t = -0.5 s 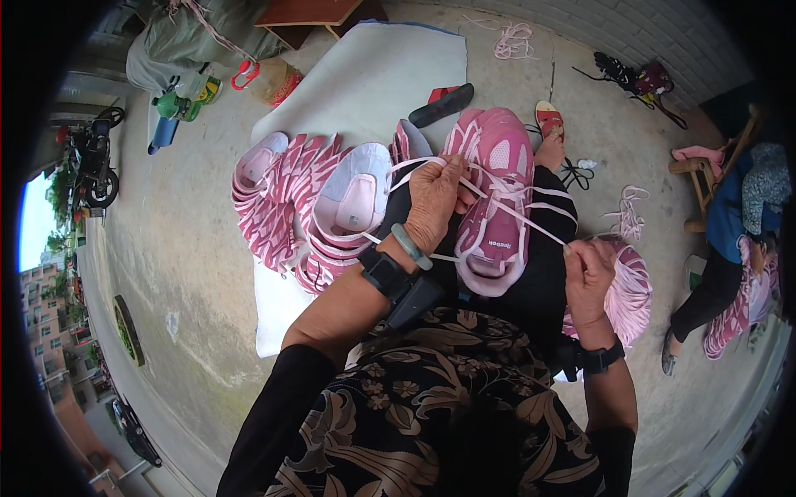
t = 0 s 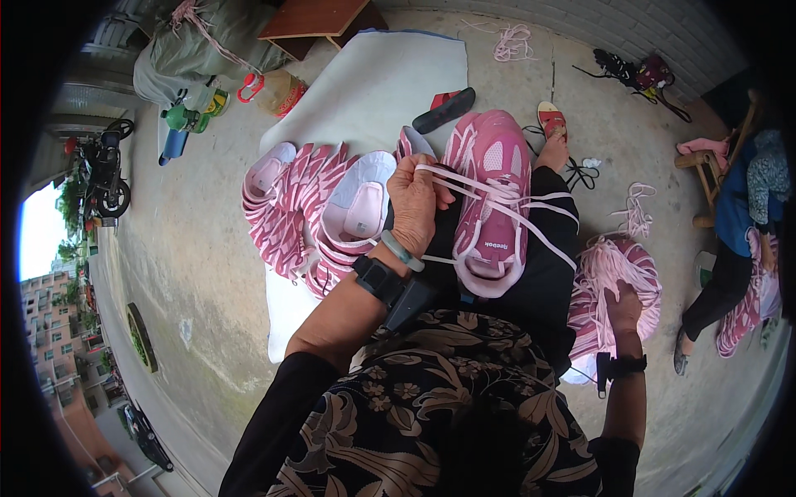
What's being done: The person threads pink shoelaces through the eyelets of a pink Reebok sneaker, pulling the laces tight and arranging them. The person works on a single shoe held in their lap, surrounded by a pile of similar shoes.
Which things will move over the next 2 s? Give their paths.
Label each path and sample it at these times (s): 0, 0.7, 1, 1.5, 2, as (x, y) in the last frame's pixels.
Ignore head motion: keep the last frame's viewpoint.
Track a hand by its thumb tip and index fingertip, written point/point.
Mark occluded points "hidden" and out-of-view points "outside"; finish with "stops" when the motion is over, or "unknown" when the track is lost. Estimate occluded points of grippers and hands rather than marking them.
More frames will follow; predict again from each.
pale pink shoelace: (500, 199) (501, 204) (511, 206) (517, 200) (507, 202)
left hand: (427, 159)/(438, 162) (467, 198)/(472, 191) (489, 199)/(498, 193) (508, 212)/(510, 201) (470, 227)/(471, 218)
right hand: (609, 290)/(619, 284) (619, 298)/(617, 300) (570, 265)/(584, 239) (523, 225)/(520, 203) (513, 249)/(539, 214)

